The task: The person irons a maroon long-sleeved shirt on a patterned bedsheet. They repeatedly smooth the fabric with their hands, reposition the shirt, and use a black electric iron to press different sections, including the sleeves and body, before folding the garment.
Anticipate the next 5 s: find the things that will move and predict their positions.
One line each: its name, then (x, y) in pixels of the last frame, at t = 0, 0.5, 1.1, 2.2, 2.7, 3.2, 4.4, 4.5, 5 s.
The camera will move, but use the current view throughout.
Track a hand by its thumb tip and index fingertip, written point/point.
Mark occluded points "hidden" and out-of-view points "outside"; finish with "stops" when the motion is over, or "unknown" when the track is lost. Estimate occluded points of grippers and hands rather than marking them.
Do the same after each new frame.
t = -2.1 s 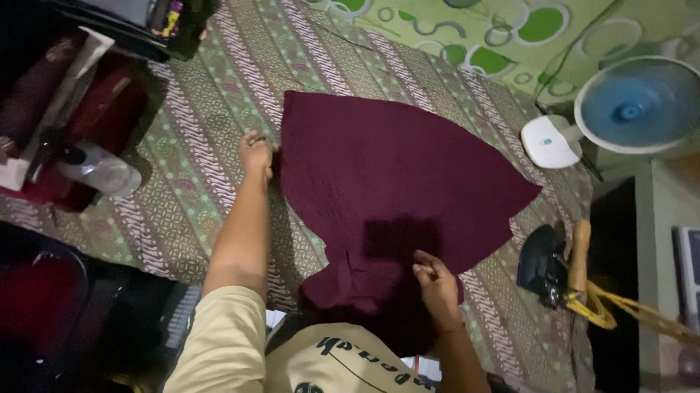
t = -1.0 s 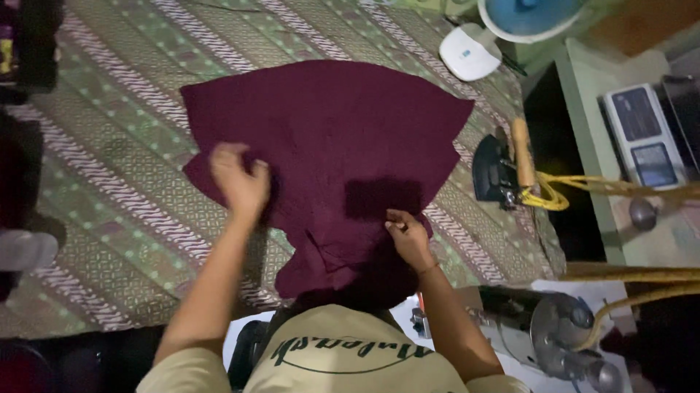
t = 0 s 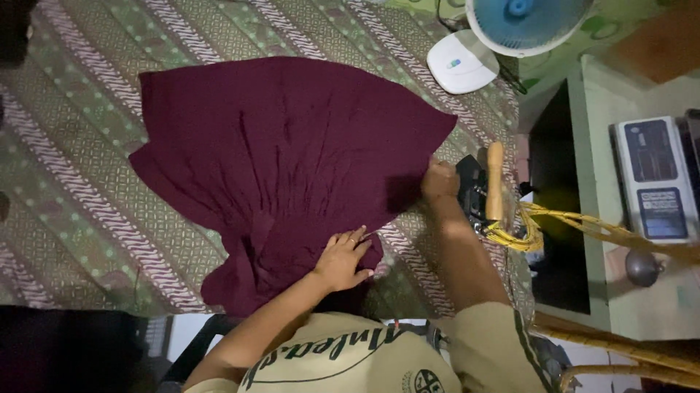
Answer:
maroon shirt: (290, 169) (288, 171) (288, 171) (288, 171) (288, 171) (298, 183) (285, 160) stops
black iron with wooden handle: (479, 193) (463, 199) (435, 194) (380, 195) (406, 177) (370, 210) (400, 152) (398, 155) (399, 194)
left hand: (370, 276)/(369, 244) (348, 272)/(346, 246) (343, 279)/(339, 251) (332, 271)/(330, 251) (324, 254)/(324, 240) (312, 150)/(310, 141) (330, 221)/(327, 197) (319, 242)/(317, 212) (279, 229)/(279, 210)
right hand: (431, 171)/(436, 166) (487, 165)/(490, 169) (453, 189)/(463, 168) (394, 177)/(387, 169) (421, 158)/(424, 158) (370, 208)/(367, 198) (417, 134)/(418, 131) (407, 139)/(412, 135) (418, 182)/(416, 170)

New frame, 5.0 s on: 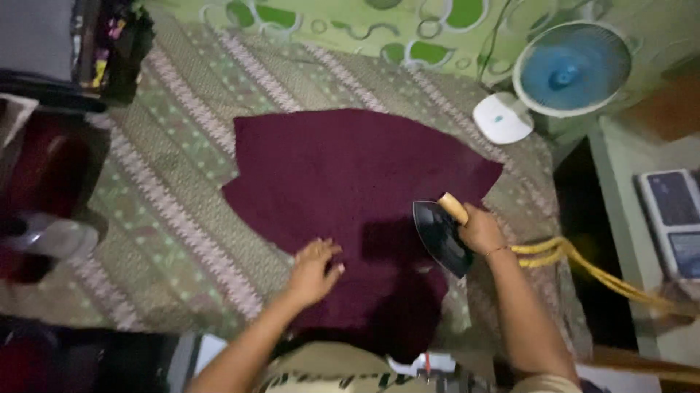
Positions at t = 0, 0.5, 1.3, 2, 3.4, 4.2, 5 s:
maroon shirt: (359, 213) (349, 215) (347, 221) (346, 218) (348, 210) (341, 211) (335, 213)
black iron with wooden handle: (444, 235) (386, 257) (399, 241) (408, 179) (403, 180) (373, 228) (373, 199)
left hand: (341, 267)/(339, 249) (342, 189)/(342, 180) (378, 168)/(375, 165) (327, 239)/(326, 225) (360, 178)/(353, 167) (352, 161)/(352, 153) (306, 200)/(304, 187)
right hand: (461, 224)/(458, 212) (393, 243)/(387, 235) (408, 231)/(404, 230) (427, 158)/(426, 158) (419, 164)/(424, 162) (380, 227)/(392, 213) (377, 183)/(386, 177)

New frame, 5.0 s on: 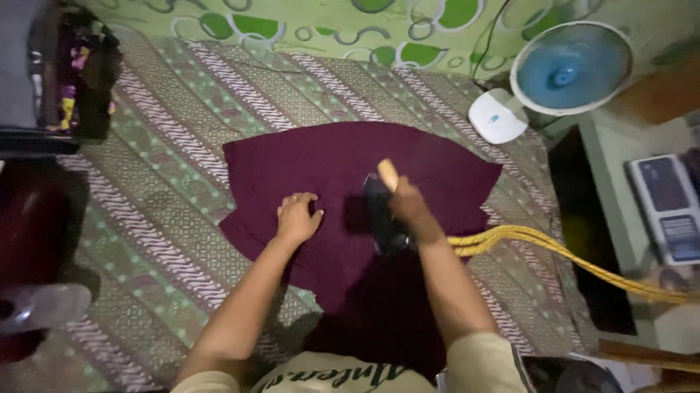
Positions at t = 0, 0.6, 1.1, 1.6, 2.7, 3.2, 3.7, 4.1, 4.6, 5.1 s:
maroon shirt: (350, 227) (360, 229) (360, 229) (343, 224) (337, 228) (348, 225) (328, 223) (339, 230) (329, 230) (350, 218)
black iron with wooden handle: (387, 210) (420, 209) (410, 220) (373, 229) (376, 240) (387, 271) (358, 240) (337, 176) (346, 232) (368, 273)
left hand: (317, 214)/(313, 200) (331, 194)/(322, 183) (318, 170)/(317, 167) (327, 166)/(322, 164) (305, 200)/(297, 185) (330, 180)/(324, 177) (323, 161)/(321, 157) (279, 204)/(274, 193) (291, 198)/(284, 183) (297, 171)/(293, 170)
right hand: (390, 193)/(398, 186) (432, 197)/(443, 188) (424, 207)/(427, 200) (385, 220)/(386, 204) (386, 232)/(387, 219) (407, 269)/(407, 258) (370, 224)/(373, 220) (346, 157)/(350, 148) (352, 222)/(358, 208) (381, 270)/(381, 250)

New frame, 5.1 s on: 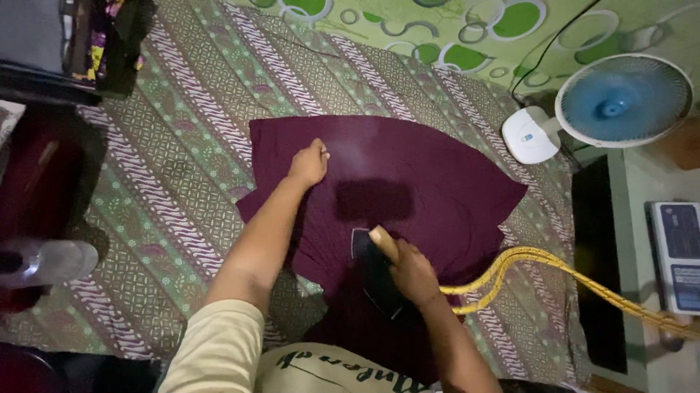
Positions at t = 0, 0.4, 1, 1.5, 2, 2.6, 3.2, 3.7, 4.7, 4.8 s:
maroon shirt: (374, 213) (368, 220) (367, 214) (370, 214) (392, 203) (374, 209) (382, 204) (386, 206) (380, 201) (377, 206)
black iron with wooden handle: (382, 270) (354, 201) (355, 203) (386, 272) (352, 228) (337, 180) (355, 269) (331, 203) (355, 247) (354, 259)
left hand: (326, 157)/(322, 155) (309, 144)/(302, 140) (307, 167)/(302, 157) (324, 154)/(320, 150) (298, 164)/(292, 157) (282, 184)/(270, 174) (299, 157)/(297, 151) (281, 160)/(280, 153) (275, 182)/(268, 177) (278, 180)/(269, 176)
right hand: (395, 268)/(398, 249) (365, 189)/(370, 182) (365, 186)/(367, 178) (406, 268)/(407, 256) (366, 216)/(373, 201) (347, 161)/(350, 154) (373, 262)/(375, 249) (345, 187)/(350, 182) (370, 237)/(373, 217) (370, 251)/(373, 234)

